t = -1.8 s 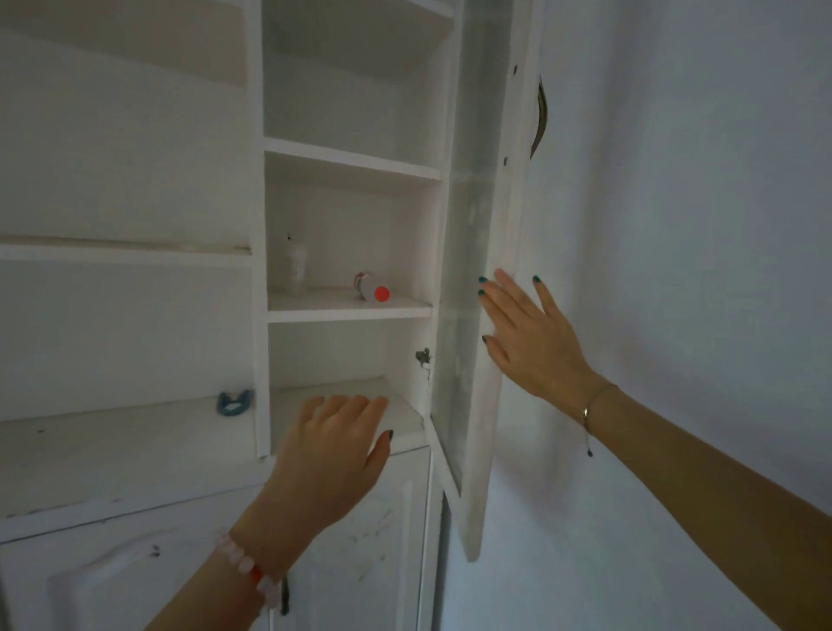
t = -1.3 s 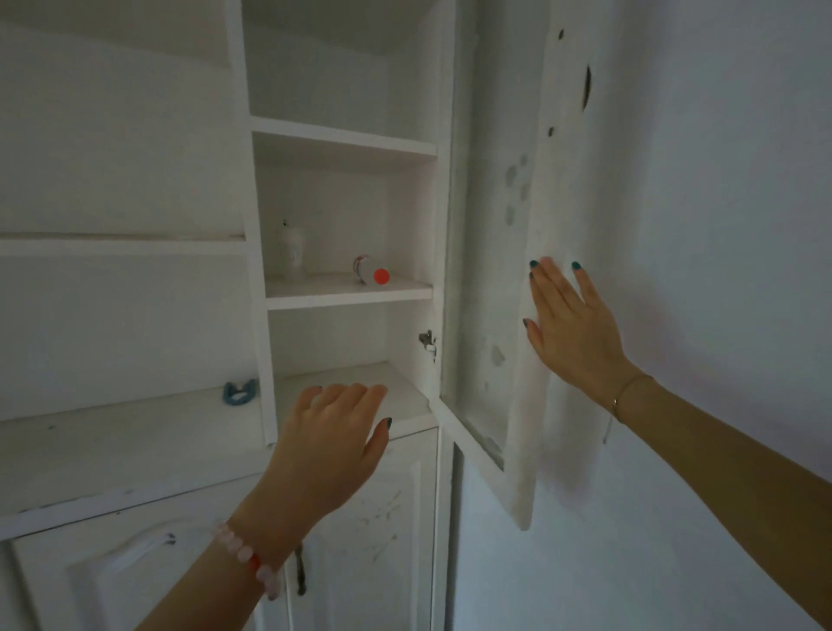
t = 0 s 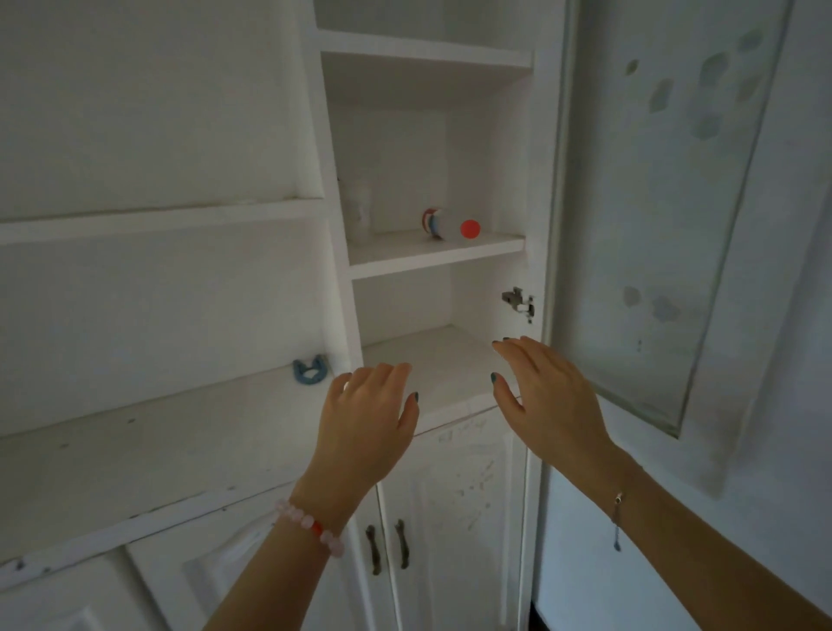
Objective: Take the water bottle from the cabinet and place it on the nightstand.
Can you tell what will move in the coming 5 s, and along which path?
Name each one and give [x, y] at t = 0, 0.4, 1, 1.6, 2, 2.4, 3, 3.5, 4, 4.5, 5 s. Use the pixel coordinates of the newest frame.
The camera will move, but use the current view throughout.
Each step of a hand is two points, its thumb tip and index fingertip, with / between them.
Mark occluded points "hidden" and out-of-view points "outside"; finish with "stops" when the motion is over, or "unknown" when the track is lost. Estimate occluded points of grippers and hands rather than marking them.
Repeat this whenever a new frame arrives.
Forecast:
clear water bottle with red cap: [447, 225] [447, 225] [447, 225] [450, 220] [460, 223] [484, 232] [481, 234] [461, 201] [420, 285] [388, 382] outside
left hand: [410, 394]/[401, 380] [398, 383]/[394, 365] [432, 296]/[422, 286] [424, 299]/[413, 289] [430, 293]/[421, 282] [463, 259]/[465, 209] [469, 247]/[470, 210] [481, 226]/[464, 197] [440, 289]/[423, 273] [420, 383]/[401, 368] [348, 620]/[300, 606]
right hand: [496, 374]/[500, 350] [474, 351]/[477, 332] [468, 245]/[475, 224] [460, 229]/[470, 211] [476, 232]/[486, 217] [505, 239]/[515, 220] [505, 249]/[523, 211] [476, 267]/[478, 232] [454, 355]/[449, 319] [453, 441]/[441, 413] outside

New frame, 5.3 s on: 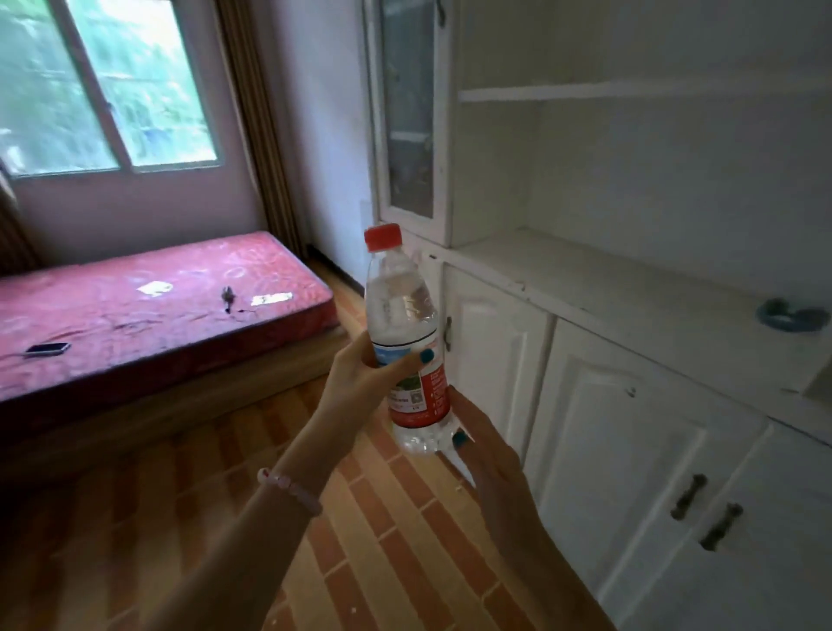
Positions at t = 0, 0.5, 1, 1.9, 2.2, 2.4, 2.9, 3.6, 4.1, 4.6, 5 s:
clear water bottle with red cap: [407, 341] outside outside outside outside outside outside outside outside outside outside
left hand: [428, 357]/[418, 327] outside outside outside outside outside outside outside outside outside outside
right hand: [453, 417]/[440, 397] [1, 442]/[18, 404] outside outside outside outside outside outside outside outside outside

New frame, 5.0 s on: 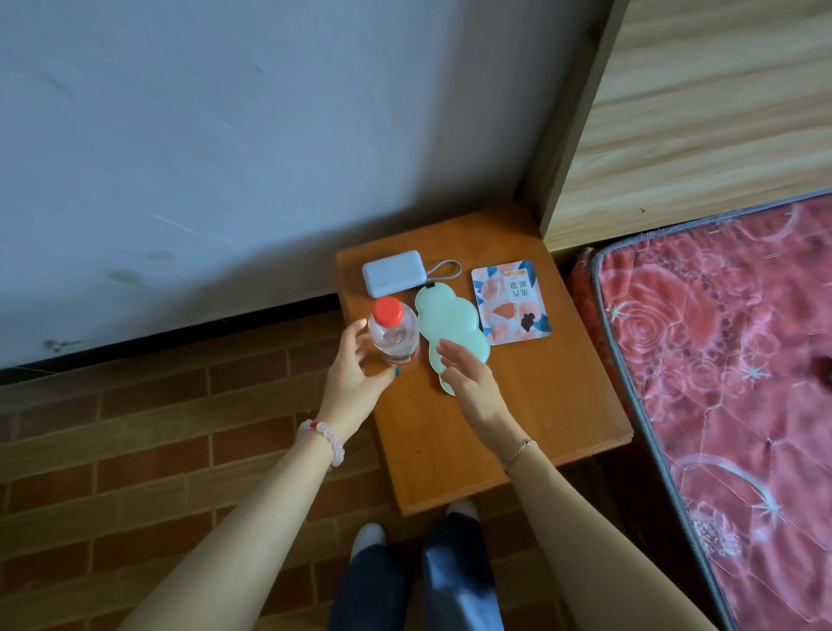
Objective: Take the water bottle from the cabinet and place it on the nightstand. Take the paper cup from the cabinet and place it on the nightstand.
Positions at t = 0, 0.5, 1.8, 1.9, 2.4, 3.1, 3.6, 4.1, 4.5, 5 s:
left hand: [402, 364]/[371, 318] [376, 410]/[368, 343] unknown
right hand: [441, 366]/[437, 342] [510, 380]/[506, 316] unknown

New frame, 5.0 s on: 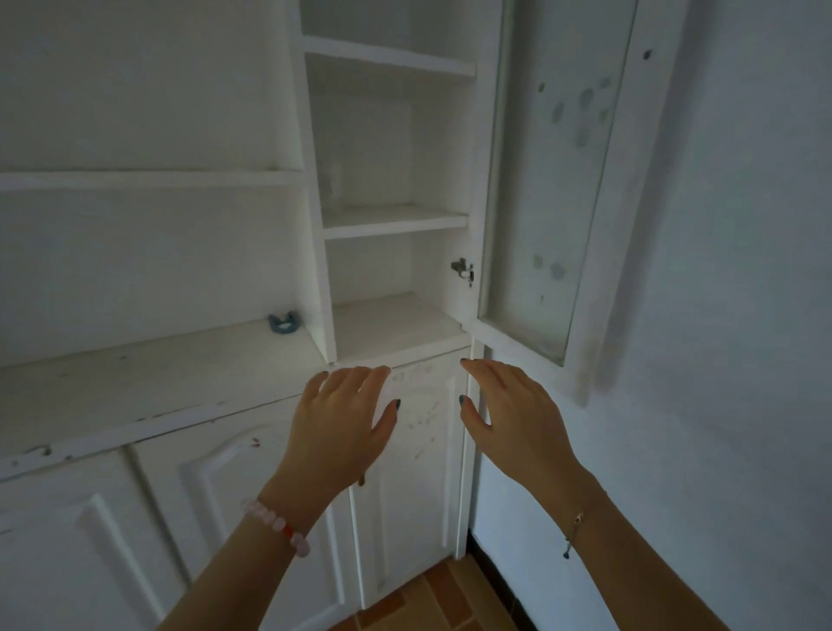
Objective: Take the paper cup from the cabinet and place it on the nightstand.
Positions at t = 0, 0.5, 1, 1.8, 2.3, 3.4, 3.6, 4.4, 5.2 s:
stack of white paper cups: [331, 189] [331, 189] [331, 189] [331, 189] [334, 185] [401, 244] [405, 256] [236, 426] hidden
left hand: [392, 402]/[378, 385] [398, 321]/[384, 313] [360, 249]/[349, 242] [342, 249]/[331, 246] [333, 253]/[318, 252] [387, 229]/[384, 224] [384, 238]/[385, 237] [198, 426]/[196, 413] unknown
right hand: [464, 400]/[467, 365] [457, 318]/[457, 294] [399, 235]/[398, 217] [338, 192]/[354, 179] [330, 187]/[336, 188] [402, 248]/[402, 244] [405, 262]/[405, 255] [260, 436]/[228, 425] unknown

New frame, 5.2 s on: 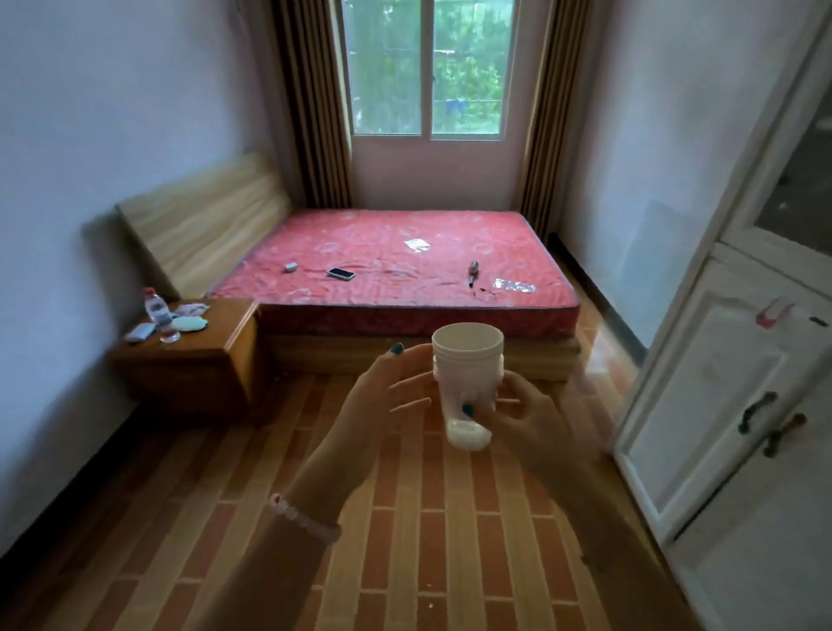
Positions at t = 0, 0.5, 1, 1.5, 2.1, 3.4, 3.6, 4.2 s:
stack of white paper cups: [468, 385] [299, 301] [249, 277] [224, 255] [212, 266] [196, 318] [199, 320] [204, 320]
left hand: [410, 347]/[435, 350] [245, 285]/[271, 282] [204, 261]/[228, 257] [185, 240]/[202, 237] [183, 254]/[192, 260] [181, 318]/[184, 318] [181, 318]/[185, 317] [179, 297]/[180, 298]
right hand: [461, 400]/[477, 369] [299, 311]/[301, 296] [253, 285]/[251, 276] [226, 261]/[225, 255] [215, 269]/[212, 267] [201, 319]/[197, 318] [204, 321]/[198, 319] [212, 294]/[203, 290]

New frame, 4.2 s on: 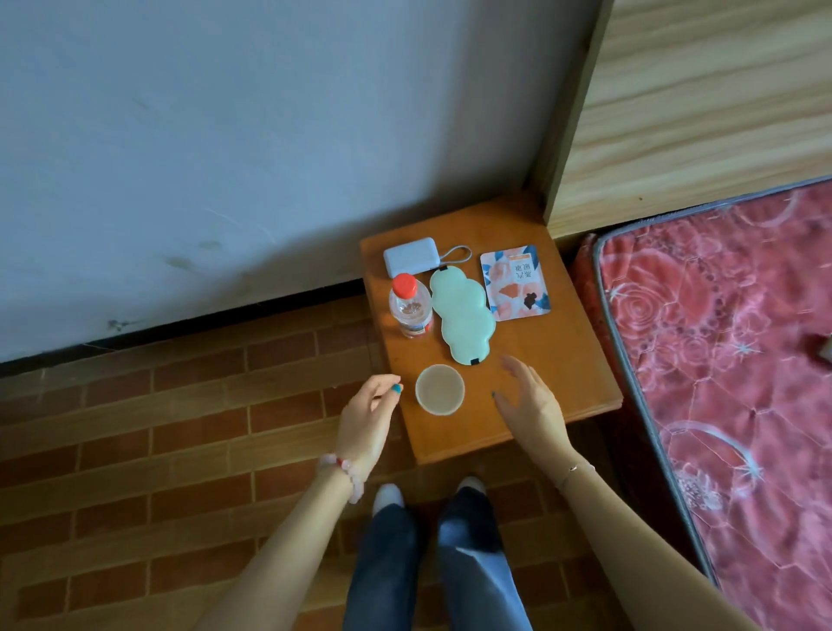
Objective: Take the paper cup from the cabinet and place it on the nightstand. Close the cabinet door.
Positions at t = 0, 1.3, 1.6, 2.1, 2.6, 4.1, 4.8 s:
left hand: [394, 383]/[403, 377] [435, 398]/[522, 277] unknown
right hand: [493, 391]/[500, 353] [640, 626]/outside unknown

